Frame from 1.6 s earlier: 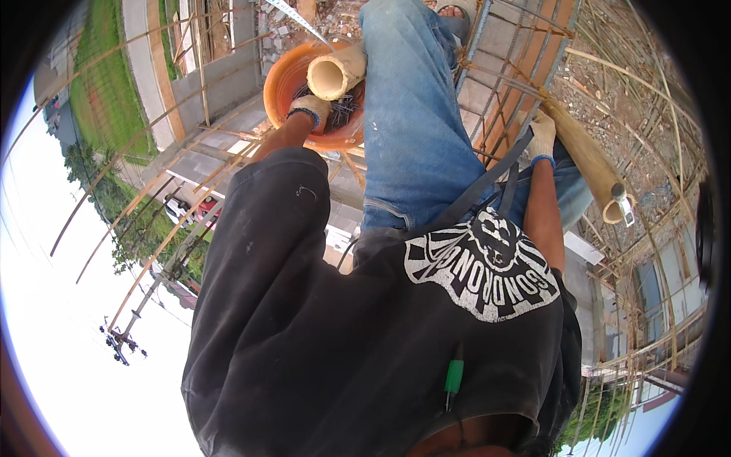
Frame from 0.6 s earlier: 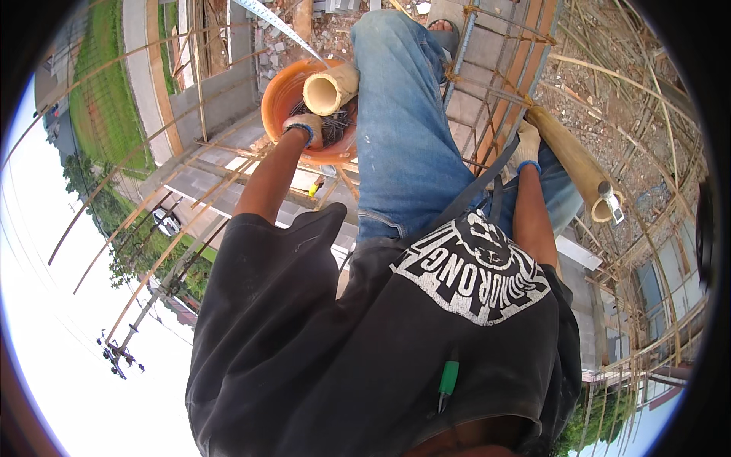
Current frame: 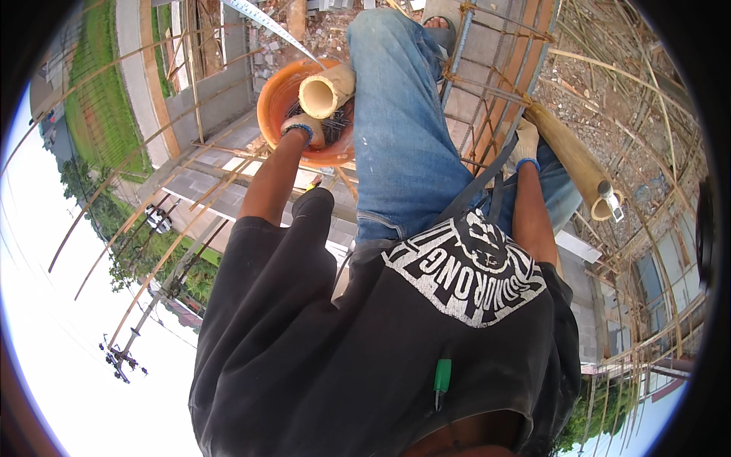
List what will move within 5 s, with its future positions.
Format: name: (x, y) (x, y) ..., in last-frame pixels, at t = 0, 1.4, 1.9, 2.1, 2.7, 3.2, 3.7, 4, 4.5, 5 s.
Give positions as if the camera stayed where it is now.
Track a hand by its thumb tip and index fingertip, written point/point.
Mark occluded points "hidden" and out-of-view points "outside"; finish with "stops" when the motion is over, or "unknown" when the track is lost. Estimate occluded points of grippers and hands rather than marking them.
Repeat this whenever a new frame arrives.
claw hammer with red handle: (611, 201) (611, 201) (611, 201) (611, 201) (611, 201) (611, 201) (611, 201) (611, 201) (611, 201) (615, 218)
reddish plywood board: (514, 78) (515, 35) (519, 45) (517, 54) (531, 49) (525, 48) (523, 47) (534, 51) (521, 58) (522, 54)
steel nail: hidden hidden (602, 46) (599, 51) (566, 32) (547, 24) (541, 29) stops
left hand: (319, 145)/(316, 133) (315, 185)/(295, 171) (586, 48)/(582, 32) (588, 45)/(586, 30) (554, 28)/(544, 19) (542, 25)/(534, 16) stops
right hand: (505, 124)/(505, 118) (490, 107)/(492, 104) (500, 105)/(504, 100) (498, 105)/(501, 100) (501, 91)/(505, 87) (496, 93)/(503, 88) (495, 96)/(503, 92) (499, 107)/(517, 105) (570, 294)/(578, 245) (574, 238)/(600, 216)

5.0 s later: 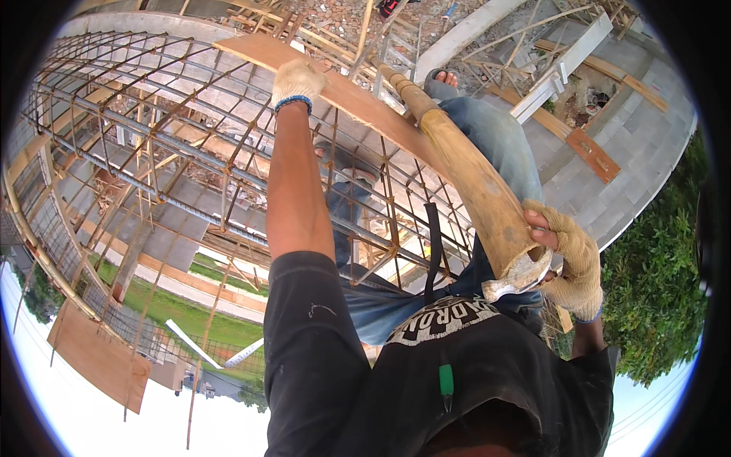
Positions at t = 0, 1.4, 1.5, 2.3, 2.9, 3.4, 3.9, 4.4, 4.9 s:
claw hammer with red handle: (520, 275) (472, 71) (466, 74) (397, 100) (406, 84) (407, 71) (409, 58) (383, 81) (361, 83)
reddish plywood board: (356, 103) (352, 103) (354, 103) (340, 103) (370, 121) (284, 42) (289, 49) (349, 103) (335, 100)
steel nail: (328, 70) (327, 78) (330, 78) (317, 82) hidden hidden hidden (330, 79) (326, 82)
left hand: (322, 76)/(310, 75) (317, 83)/(307, 84) (317, 83)/(308, 85) (310, 88)/(301, 90) (314, 78)/(307, 74) (335, 54)/(329, 49) (330, 63)/(325, 59) (322, 82)/(307, 83) (317, 85)/(305, 92)
right hand: (524, 280)/(531, 232) (406, 34)/(423, 3) (396, 42)/(414, 5) (377, 84)/(376, 62) (382, 73)/(394, 79) (395, 57)/(403, 58) (392, 64)/(399, 69) (364, 74)/(368, 78) (346, 77)/(348, 79)

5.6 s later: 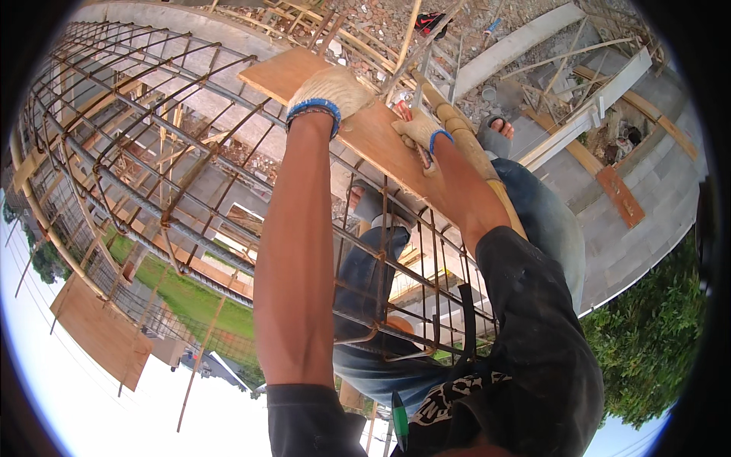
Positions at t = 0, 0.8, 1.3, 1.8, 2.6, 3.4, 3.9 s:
claw hammer with red handle: (412, 128) (420, 132) (414, 135) (409, 135) (413, 132) (403, 87) (406, 86)
reddish plywood board: (375, 135) (381, 139) (351, 135) (351, 145) stops
left hand: (369, 102)/(350, 98) (369, 70)/(350, 66) (356, 75)/(348, 74) (364, 77)/(351, 75) stops
right hand: (392, 124)/(401, 123) (396, 125)/(406, 129) (390, 127)/(401, 131) (392, 128)/(406, 125) (399, 122)/(406, 123) (390, 75)/(391, 83) (395, 74)/(397, 83)

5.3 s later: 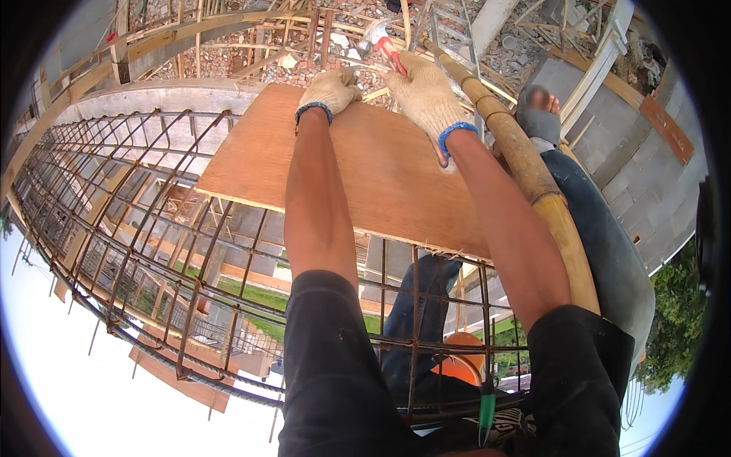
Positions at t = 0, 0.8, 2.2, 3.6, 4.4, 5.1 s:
claw hammer with red handle: (407, 82) (398, 106) (402, 100) (404, 93) (408, 92) (491, 65)
reddish plywood board: (371, 169) (370, 170) (373, 167) (376, 156) (381, 163) (401, 136)
left hand: (358, 93)/(348, 89) (358, 90)/(345, 86) (357, 95)/(351, 83) (359, 91)/(354, 80) (358, 93)/(353, 82) (399, 106)/(375, 94)
right hand: (389, 74)/(402, 76) (387, 90)/(396, 86) (388, 92)/(398, 91) (390, 88)/(397, 81) (387, 89)/(397, 88) (458, 56)/(464, 61)

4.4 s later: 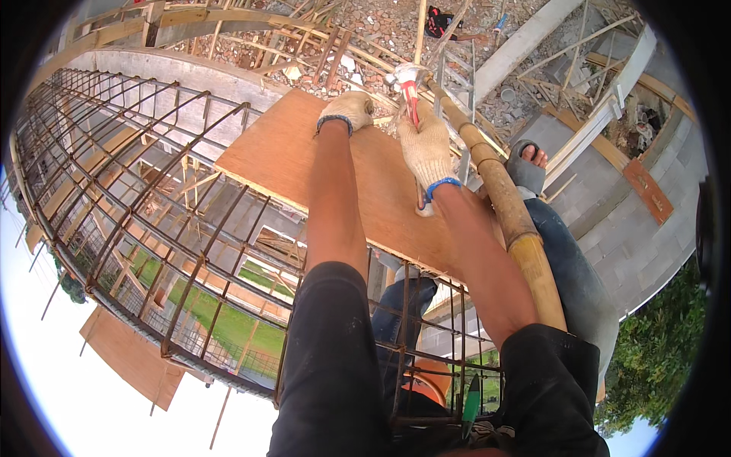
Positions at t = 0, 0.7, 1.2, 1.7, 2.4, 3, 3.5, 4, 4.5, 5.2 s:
claw hammer with red handle: (416, 128) (492, 116) (518, 109) (642, 264) (647, 299) (653, 288) (653, 283) (650, 286) (639, 322) (626, 402)
reddish plywood board: (371, 189) (395, 167) (399, 165) (415, 216) (441, 232) stops
left hand: (367, 119)/(363, 108) (402, 139)/(382, 123) (463, 192)/(447, 172) (525, 249)/(517, 235) (439, 455)/(432, 448) (419, 355)/(418, 348) (434, 346)/(435, 340) (409, 377)/(409, 372) (408, 439)/(406, 436) (475, 238)/(463, 210)
right hand: (399, 121)/(406, 122) (465, 103)/(469, 108) (495, 105)/(505, 110) (616, 268)/(619, 241) (612, 344)/(645, 238) (634, 330)/(644, 237) (640, 322)/(645, 234) (636, 322)/(641, 239) (608, 345)/(628, 286) (576, 412)/(640, 383)

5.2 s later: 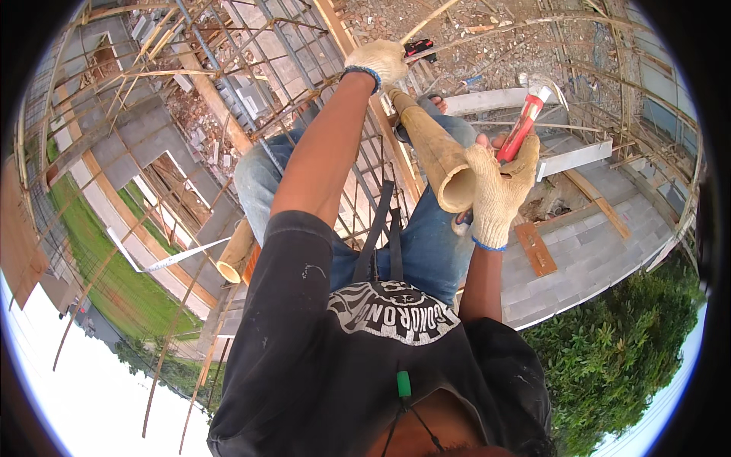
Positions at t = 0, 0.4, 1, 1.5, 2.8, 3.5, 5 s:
claw hammer with red handle: (513, 142) (532, 177) (522, 146) (518, 112) (501, 107) (501, 94) (506, 123)
black and yellow-green tape measure: (180, 256) (180, 256) (180, 256) (271, 231) (230, 263) (124, 277) hidden
left hand: (399, 68)/(396, 62) (400, 110)/(399, 109) (402, 107)/(409, 96) (275, 243)/(267, 246) (243, 270)/(220, 273) (147, 334)/(104, 329) unknown
right hand: (471, 148)/(517, 129) (480, 182)/(542, 170) (493, 134)/(532, 116) (483, 100)/(517, 82) (466, 106)/(505, 90) (463, 96)/(504, 80) (460, 126)/(494, 129)

